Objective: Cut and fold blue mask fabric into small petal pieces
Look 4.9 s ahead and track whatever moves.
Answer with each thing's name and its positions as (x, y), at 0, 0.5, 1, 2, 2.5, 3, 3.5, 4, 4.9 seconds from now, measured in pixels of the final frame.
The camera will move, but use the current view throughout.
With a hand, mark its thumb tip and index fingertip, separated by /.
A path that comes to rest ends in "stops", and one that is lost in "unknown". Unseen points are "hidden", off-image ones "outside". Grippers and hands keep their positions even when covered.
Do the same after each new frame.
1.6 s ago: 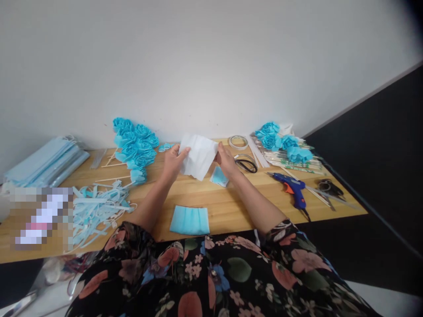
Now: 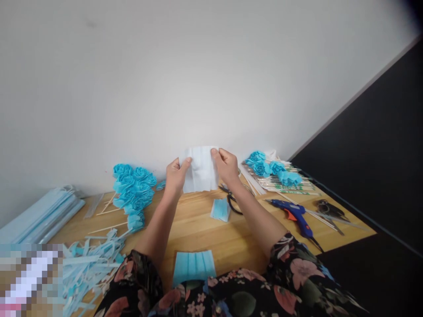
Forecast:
blue and white mask fabric sheet: (200, 168) (200, 173) (198, 172) (194, 157) (195, 158) (194, 159) (192, 159) (195, 163) (200, 170)
left hand: (190, 158)/(189, 163) (181, 156)/(178, 171) (179, 154)/(173, 171) (178, 153)/(176, 168) (178, 153)/(170, 171) (175, 154)/(170, 172) (177, 154)/(174, 171) (182, 153)/(182, 156) (185, 155)/(185, 164)
right hand: (213, 149)/(224, 162) (214, 149)/(223, 164) (213, 148)/(220, 162) (214, 149)/(215, 161) (215, 149)/(216, 160) (215, 148)/(218, 164) (210, 150)/(220, 163) (207, 153)/(218, 164) (213, 148)/(223, 161)

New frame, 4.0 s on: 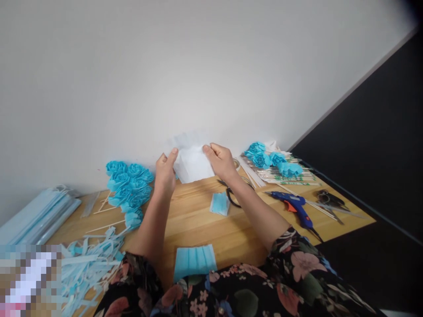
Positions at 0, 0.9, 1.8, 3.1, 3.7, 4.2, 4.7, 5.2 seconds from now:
blue and white mask fabric sheet: (191, 158) (197, 165) (197, 166) (195, 166) (190, 162) (195, 156) (192, 152) (192, 162)
left hand: (177, 148)/(177, 150) (180, 149)/(181, 159) unknown
right hand: (204, 146)/(216, 158) (210, 141)/(221, 155) (210, 141)/(221, 156) (212, 141)/(220, 157) (207, 144)/(213, 159) (209, 141)/(222, 155) (207, 146)/(215, 152) (213, 152)/(206, 155)

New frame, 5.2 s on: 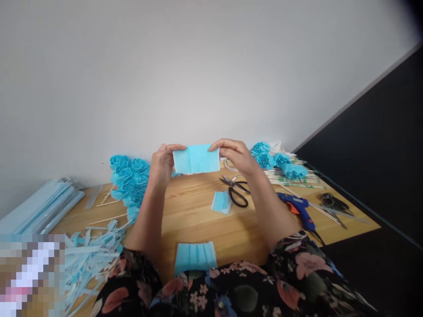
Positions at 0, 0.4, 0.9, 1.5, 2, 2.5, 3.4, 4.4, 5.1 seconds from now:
blue and white mask fabric sheet: (196, 158) (198, 155) (193, 157) (199, 172) (194, 166) (191, 157) (199, 153) (203, 160) (204, 169)
left hand: (172, 144)/(182, 151) (187, 151)/(182, 142) (180, 146)/(174, 136) (195, 157)/(194, 144) (184, 148)/(183, 153) (171, 142)/(172, 149) (180, 144)/(179, 150) (198, 153)/(195, 149) (203, 160)/(202, 162)
right hand: (218, 150)/(210, 152) (211, 147)/(210, 133) (207, 157)/(202, 139) (200, 159)/(199, 163) (203, 159)/(202, 162) (207, 149)/(209, 152) (217, 139)/(217, 143) (204, 150)/(205, 154) (204, 153)/(204, 155)

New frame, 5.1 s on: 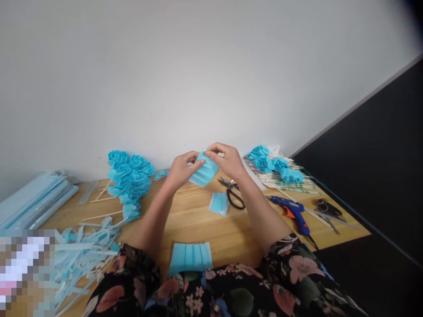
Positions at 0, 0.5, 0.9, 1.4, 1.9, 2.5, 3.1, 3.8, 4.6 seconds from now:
blue and white mask fabric sheet: (204, 169) (211, 160) (211, 158) (216, 157) (205, 164) (199, 159) (183, 154) (200, 170) (203, 170)
left hand: (204, 160)/(202, 162) (204, 162)/(199, 166) (204, 161)/(199, 166) (205, 166)/(201, 167) (199, 161)/(198, 153) (195, 149)/(189, 154) (172, 142)/(173, 150) (199, 155)/(197, 160) (207, 156)/(201, 161)
right hand: (205, 153)/(206, 155) (220, 142)/(218, 146) (220, 142)/(219, 146) (226, 138)/(224, 143) (209, 150)/(206, 153) (197, 161)/(196, 149) (184, 173)/(184, 160) (201, 154)/(203, 159) (206, 154)/(207, 156)

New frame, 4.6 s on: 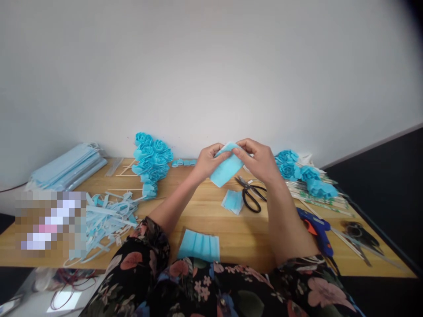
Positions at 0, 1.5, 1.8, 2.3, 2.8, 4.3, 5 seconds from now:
blue and white mask fabric sheet: (227, 166) (240, 145) (238, 147) (219, 171) (219, 152) (227, 164) (238, 162)
left hand: (234, 152)/(226, 156) (223, 140)/(217, 146) (224, 142)/(216, 150) (230, 160)/(228, 153) (220, 143)/(216, 142) (232, 152)/(225, 155) (238, 163)/(227, 165)
right hand: (234, 149)/(233, 151) (266, 133)/(260, 141) (265, 133)/(257, 142) (224, 152)/(221, 149) (221, 155)/(225, 134) (235, 146)/(233, 148) (247, 141)/(245, 147)

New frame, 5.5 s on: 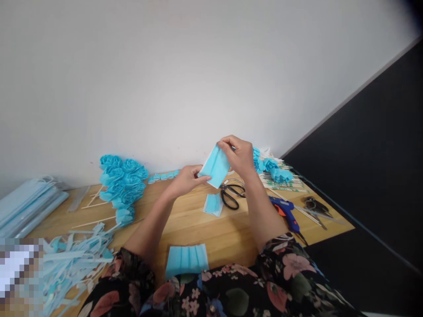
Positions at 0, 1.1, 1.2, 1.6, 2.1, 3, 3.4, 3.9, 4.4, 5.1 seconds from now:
blue and white mask fabric sheet: (215, 166) (197, 161) (195, 157) (182, 157) (193, 170) (213, 160) (201, 171) (191, 160) (178, 160) (197, 174)
left hand: (212, 177)/(206, 180) (193, 154)/(189, 161) (189, 151)/(186, 158) (172, 146)/(171, 157) (192, 155)/(190, 161) (205, 169)/(195, 175) (199, 166)/(199, 157) (184, 150)/(182, 156) (169, 145)/(168, 155) (200, 160)/(196, 165)
right hand: (220, 142)/(219, 147) (194, 158)/(197, 140) (192, 161)/(193, 145) (181, 175)/(180, 162) (201, 152)/(197, 147) (223, 139)/(222, 145) (202, 152)/(202, 156) (188, 162)/(189, 159) (177, 178)/(188, 183) (199, 154)/(202, 157)

